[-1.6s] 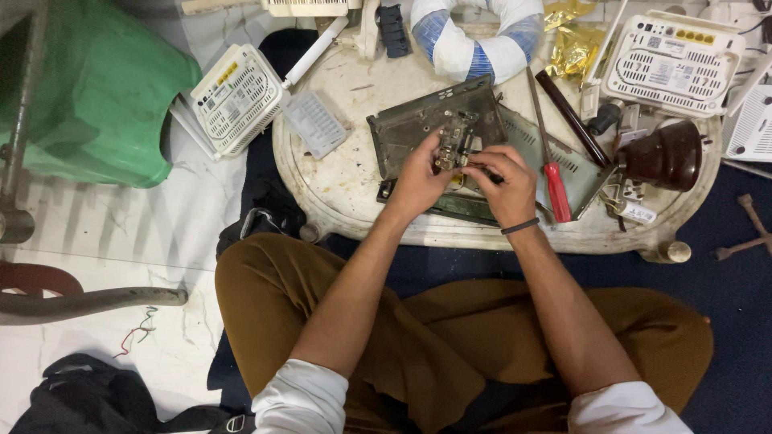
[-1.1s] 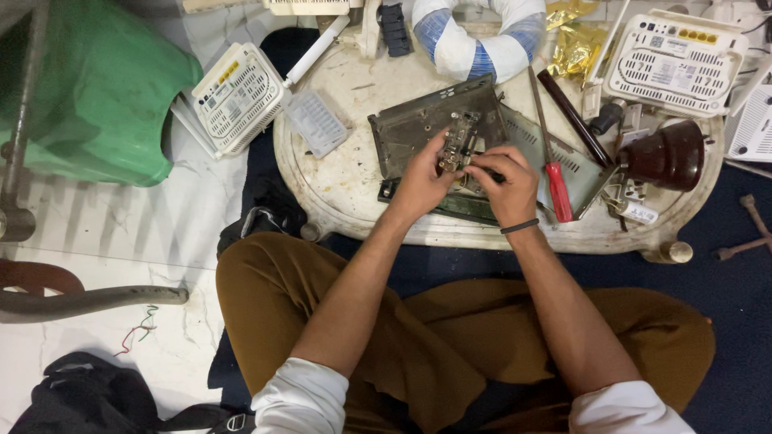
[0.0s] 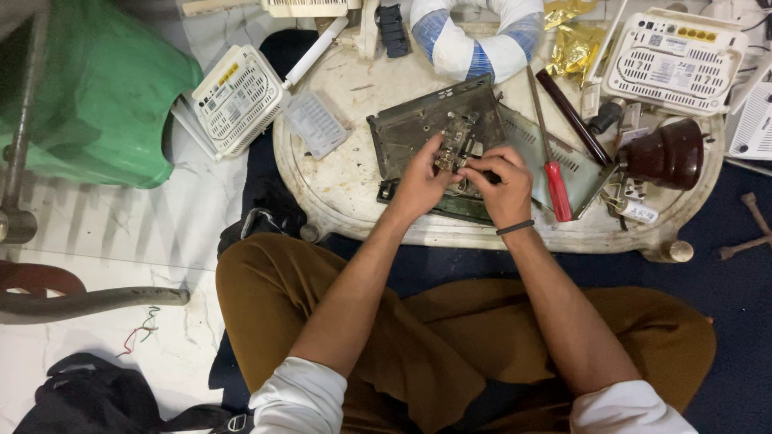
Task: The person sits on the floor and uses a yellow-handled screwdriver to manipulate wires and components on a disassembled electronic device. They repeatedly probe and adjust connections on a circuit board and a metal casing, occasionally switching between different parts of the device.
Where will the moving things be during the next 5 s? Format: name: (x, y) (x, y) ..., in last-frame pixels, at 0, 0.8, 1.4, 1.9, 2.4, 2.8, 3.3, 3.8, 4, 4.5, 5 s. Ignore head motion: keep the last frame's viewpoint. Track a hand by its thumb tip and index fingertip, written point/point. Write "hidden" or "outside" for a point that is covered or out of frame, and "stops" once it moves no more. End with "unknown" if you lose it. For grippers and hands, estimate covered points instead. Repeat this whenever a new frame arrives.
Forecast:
small green circuit board with ports: (456, 143) (459, 144) (447, 142) (444, 139) (441, 138) (440, 134) (448, 133) (454, 134) (456, 135) (464, 141) (466, 142)
left hand: (453, 169)/(453, 134) (456, 172)/(457, 129) (446, 165)/(445, 136) (435, 158)/(433, 129) (430, 155)/(425, 130) (443, 149)/(433, 124) (449, 151)/(443, 122) (449, 157)/(442, 122) (449, 160)/(446, 124) (454, 163)/(455, 125) (457, 164)/(459, 125)
right hand: (463, 170)/(472, 160) (464, 169)/(472, 158) (463, 171)/(471, 159) (469, 168)/(475, 152) (484, 158)/(481, 153) (491, 154)/(484, 150) (494, 154)/(484, 151) (499, 158)/(486, 157) (489, 157)/(482, 151) (478, 158)/(481, 162) (478, 158)/(479, 163)

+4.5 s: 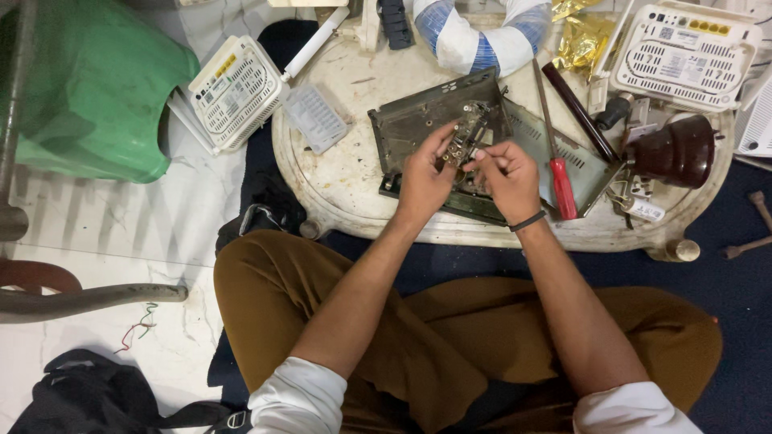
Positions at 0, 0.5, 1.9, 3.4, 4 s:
left hand: (455, 159)/(457, 120) (458, 160)/(461, 120) (452, 169)/(463, 130) (444, 150)/(441, 127) (458, 157)/(451, 129)

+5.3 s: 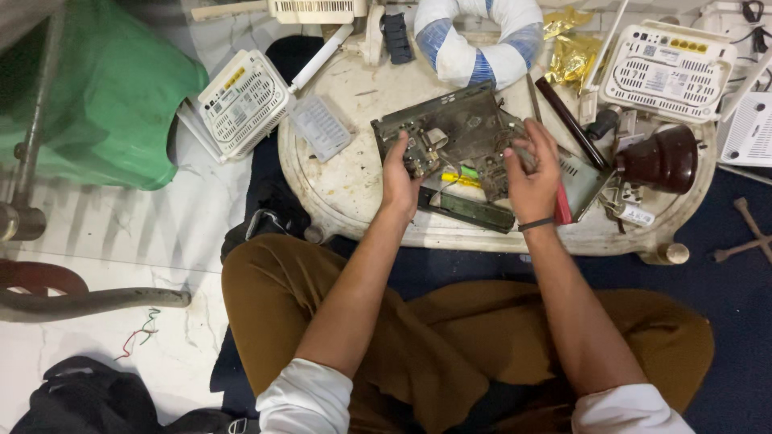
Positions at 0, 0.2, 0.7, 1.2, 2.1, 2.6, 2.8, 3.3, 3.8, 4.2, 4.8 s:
small green circuit board with ports: (419, 148) (420, 150) (422, 148) (428, 151) (425, 147) (427, 151) (436, 154) (439, 157) (443, 161) stops
yellow-handled screwdriver: (460, 180) (460, 180) (460, 180) (450, 182) (511, 169) (501, 190) (503, 190) (521, 196) (497, 171) (495, 170) (490, 170)
brown circuit board with wires: (495, 172) (488, 175) (475, 166) (476, 170) (478, 179) (478, 179) (478, 179) (478, 179) hidden hidden hidden
left hand: (402, 133)/(417, 128) (395, 133)/(419, 123) (386, 133)/(421, 123) (390, 132)/(428, 123) (413, 143)/(421, 133) (425, 152)/(427, 129) (436, 156)/(438, 129) (439, 164)/(441, 131) (449, 166)/(456, 139) (448, 169)/(456, 142) (450, 170)/(458, 145)
right hand: (507, 151)/(526, 120) (491, 159)/(497, 151) (461, 200)/(465, 182) (462, 194)/(466, 181) (501, 160)/(522, 159) (474, 175)/(486, 170) (480, 176)/(481, 164) (493, 169)/(483, 170) (470, 172)/(470, 169) (469, 173)/(471, 181) (468, 174)/(470, 180)

